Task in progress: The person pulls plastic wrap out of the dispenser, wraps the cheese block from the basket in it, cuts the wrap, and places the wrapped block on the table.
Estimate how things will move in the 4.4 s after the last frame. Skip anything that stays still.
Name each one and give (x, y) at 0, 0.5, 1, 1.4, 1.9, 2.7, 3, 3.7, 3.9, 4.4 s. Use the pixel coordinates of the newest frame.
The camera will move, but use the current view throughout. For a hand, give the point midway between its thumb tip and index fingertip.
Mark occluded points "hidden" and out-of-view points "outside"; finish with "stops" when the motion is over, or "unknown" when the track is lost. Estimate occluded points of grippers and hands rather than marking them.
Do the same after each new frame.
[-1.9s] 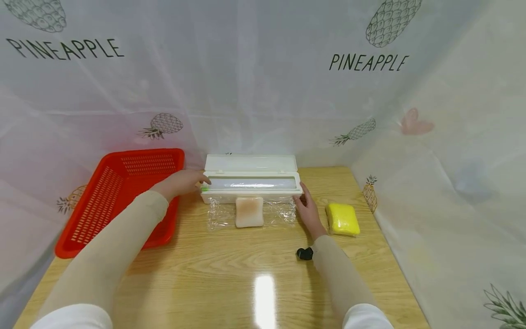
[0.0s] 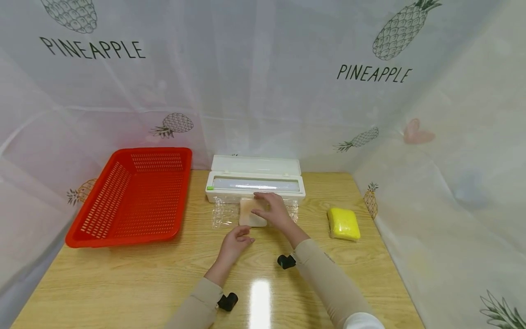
toast-like cheese block: (252, 212) (253, 216) (254, 211) (246, 216) (245, 226) (245, 230) stops
clear plastic wrap sheet: (252, 213) (253, 217) (257, 217) (249, 225) (247, 234) (247, 241) stops
left hand: (253, 237) (254, 237) (248, 227) (238, 225) (236, 230) (230, 244) (230, 259) (237, 284) stops
right hand: (253, 204) (252, 209) (262, 203) (263, 214) (265, 236) (265, 246) (265, 253) (263, 278) (263, 285) (265, 285)

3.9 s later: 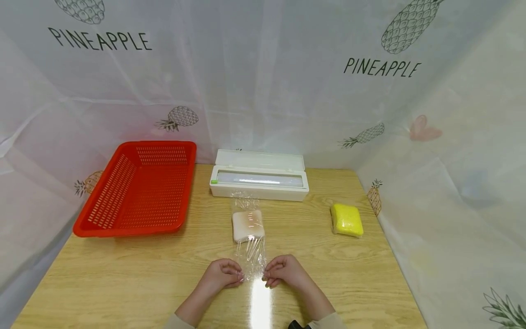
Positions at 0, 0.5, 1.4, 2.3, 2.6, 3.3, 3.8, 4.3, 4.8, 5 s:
clear plastic wrap sheet: (250, 239) (250, 238) (248, 224) stops
left hand: (242, 280) (241, 280) (237, 233) (234, 216) (235, 218) (238, 220) (236, 225) (235, 231) stops
right hand: (266, 279) (268, 279) (268, 230) (261, 214) (262, 215) (256, 219) (260, 221) (262, 223) (263, 229) (263, 230)

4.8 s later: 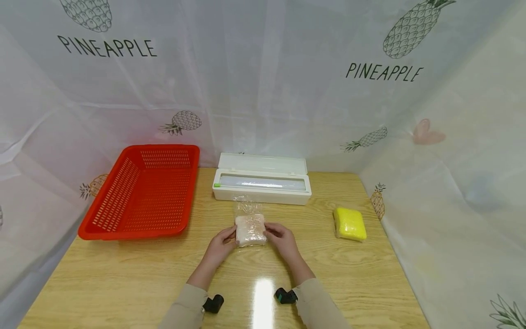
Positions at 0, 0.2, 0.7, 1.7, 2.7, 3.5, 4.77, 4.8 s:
toast-like cheese block: (251, 229) (251, 230) (253, 228) (246, 228) (254, 240) (259, 221) stops
clear plastic wrap sheet: (250, 225) (250, 225) (254, 225) (252, 225) (265, 246) (261, 232) stops
left hand: (238, 237) (239, 236) (241, 230) (242, 225) (253, 232) (236, 236) (247, 258) (247, 258)
right hand: (265, 232) (265, 233) (266, 235) (263, 234) (263, 230) (273, 223) stops

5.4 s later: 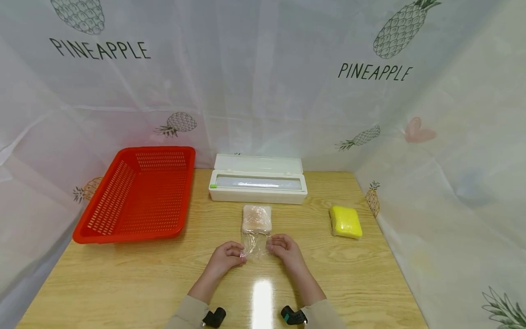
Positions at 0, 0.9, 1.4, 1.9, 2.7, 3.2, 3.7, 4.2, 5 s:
clear plastic wrap sheet: (256, 231) (257, 234) (258, 236) (257, 230) (257, 221) stops
left hand: (244, 258) (245, 264) (246, 266) (245, 254) (246, 215) (245, 210) (245, 213) (245, 221) (244, 225)
right hand: (271, 245) (271, 261) (274, 264) (276, 252) (275, 215) (272, 209) (271, 213) (271, 219) (272, 225)

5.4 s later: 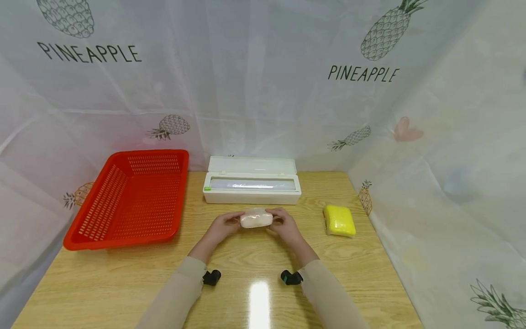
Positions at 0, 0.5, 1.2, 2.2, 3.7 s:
left hand: (242, 222) (241, 221) (245, 227) (243, 232) (241, 234)
right hand: (267, 220) (265, 230) (269, 223) (262, 230) (264, 230)

